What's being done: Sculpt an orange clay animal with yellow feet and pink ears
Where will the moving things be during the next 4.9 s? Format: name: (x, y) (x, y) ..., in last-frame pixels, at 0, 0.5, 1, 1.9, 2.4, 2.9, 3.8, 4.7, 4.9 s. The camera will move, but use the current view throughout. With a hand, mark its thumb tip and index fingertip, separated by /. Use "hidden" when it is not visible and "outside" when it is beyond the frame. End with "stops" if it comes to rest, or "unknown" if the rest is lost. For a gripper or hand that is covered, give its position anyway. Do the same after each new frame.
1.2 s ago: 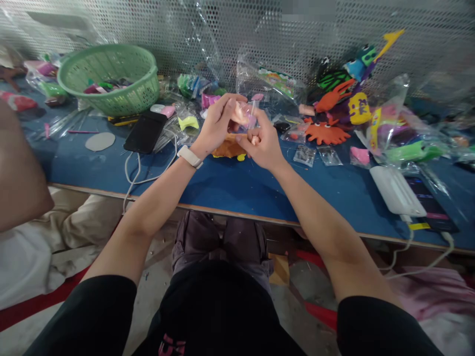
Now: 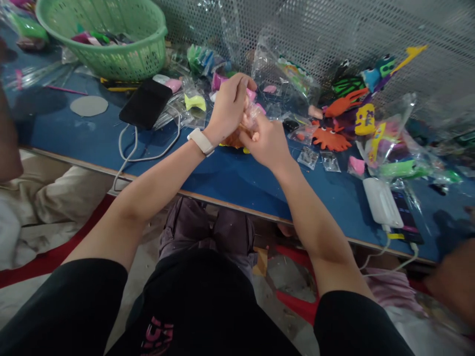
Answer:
small clear bag of peach clay: (250, 115) (244, 108) (239, 105) (246, 112) (242, 110) (236, 105) (238, 106) (234, 102) (236, 102)
lump of peach clay: (256, 136) (266, 134) (292, 119) (266, 132) (266, 133) (260, 143) (268, 139) (241, 168) (252, 165)
left hand: (249, 72)/(255, 91) (250, 58)/(249, 82) (244, 63)/(243, 86) (253, 71)/(258, 83) (249, 63)/(254, 83) (238, 48)/(240, 79) (240, 54)/(244, 83) (227, 68)/(239, 81) (230, 69)/(243, 83)
right hand: (232, 130)/(238, 115) (245, 124)/(245, 123) (276, 106)/(264, 117) (237, 130)/(248, 128) (248, 118)/(257, 134) (241, 130)/(246, 134) (245, 126)/(252, 136) (231, 181)/(238, 170) (241, 161)/(248, 154)

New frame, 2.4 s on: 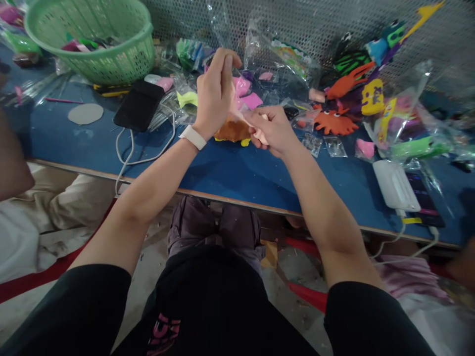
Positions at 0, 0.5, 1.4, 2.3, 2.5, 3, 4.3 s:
small clear bag of peach clay: (234, 101) (228, 96) (231, 98) (227, 94) (229, 94) (233, 97) (247, 89)
lump of peach clay: (262, 123) (256, 134) (264, 129) (239, 162) (249, 158) hidden hidden
left hand: (235, 49)/(244, 71) (222, 35)/(229, 69) (226, 42)/(234, 73) (215, 58)/(230, 71) (218, 60)/(234, 73) (229, 53)/(234, 78) (255, 76)/(254, 84)
right hand: (240, 109)/(252, 125) (235, 122)/(241, 126) (237, 118)/(247, 128) (230, 176)/(236, 164) (237, 154)/(244, 147) (236, 118)/(238, 106) (249, 100)/(253, 92)

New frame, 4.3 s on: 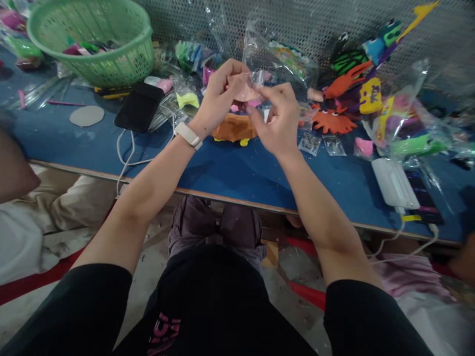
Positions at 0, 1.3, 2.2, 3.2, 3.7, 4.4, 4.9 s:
small clear bag of peach clay: (245, 90) (249, 93) (248, 97) (249, 102) (254, 95) (226, 94) (206, 94)
left hand: (253, 77)/(251, 85) (255, 74)/(254, 92) (262, 98)/(259, 97) (264, 108)/(252, 107) unknown
right hand: (247, 101)/(250, 92) (249, 104)/(249, 93) (250, 100)/(253, 103) (255, 93)/(263, 86) (265, 87)/(271, 79) (317, 72)/(275, 94) (271, 79)/(254, 92)

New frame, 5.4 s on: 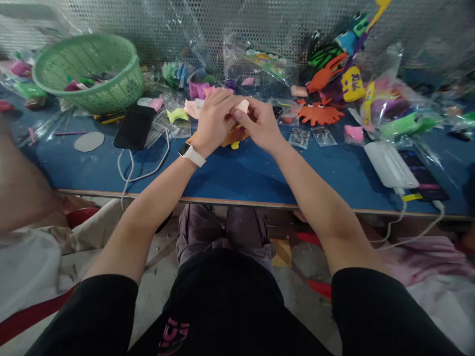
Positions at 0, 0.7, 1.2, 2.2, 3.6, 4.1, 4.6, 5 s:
lump of peach clay: (242, 107) (246, 99) (244, 98) (244, 118) (238, 109) (249, 98) (242, 100) (242, 100)
left hand: (244, 110)/(247, 106) (242, 112)/(247, 92) (238, 99)/(235, 110) (252, 114)/(241, 111) (237, 95)/(235, 103) (247, 106)/(243, 100) (237, 94)/(233, 93) (235, 90)/(242, 97)
right hand: (224, 112)/(227, 111) (243, 103)/(242, 114) (250, 97)/(240, 96) (250, 99)/(241, 105) (236, 109)/(242, 106) (252, 94)/(241, 90) (251, 96)/(239, 96) (246, 103)/(234, 91)

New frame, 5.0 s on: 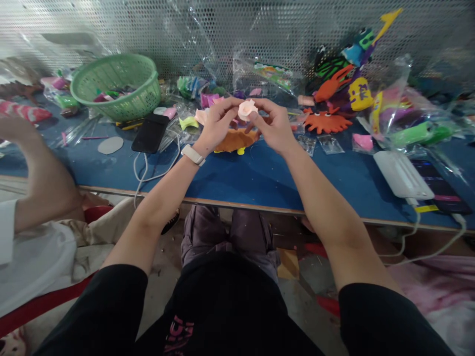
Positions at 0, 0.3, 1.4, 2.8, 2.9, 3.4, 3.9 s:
lump of peach clay: (247, 110) (253, 106) (268, 98) (289, 81) (286, 82) (288, 81) (279, 102)
orange clay animal with yellow feet: (236, 140) (236, 140) (237, 139) (240, 159) (240, 161) (238, 164) (234, 157)
left hand: (241, 101)/(248, 108) (250, 119)/(251, 109) (233, 157)/(240, 125) (226, 165)/(264, 145) (230, 167)/(268, 149) (231, 161)/(269, 154) (214, 162)/(234, 124)
right hand: (250, 113)/(240, 102) (259, 104)/(247, 97) (274, 96)/(254, 99) (309, 70)/(281, 79) (305, 71)/(279, 78) (307, 68)/(279, 75) (278, 90)/(274, 94)

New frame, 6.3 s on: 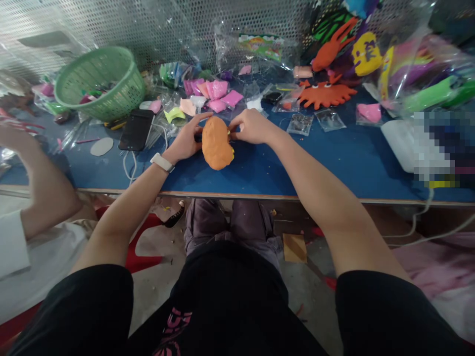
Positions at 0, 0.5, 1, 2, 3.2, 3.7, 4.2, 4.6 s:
right hand: (230, 138)/(228, 136) (227, 138)/(225, 137) (226, 140)/(225, 138) (228, 140)/(230, 136) (218, 149)/(220, 146) (217, 153)/(211, 145) (215, 151)/(218, 149) (217, 151)/(218, 149)

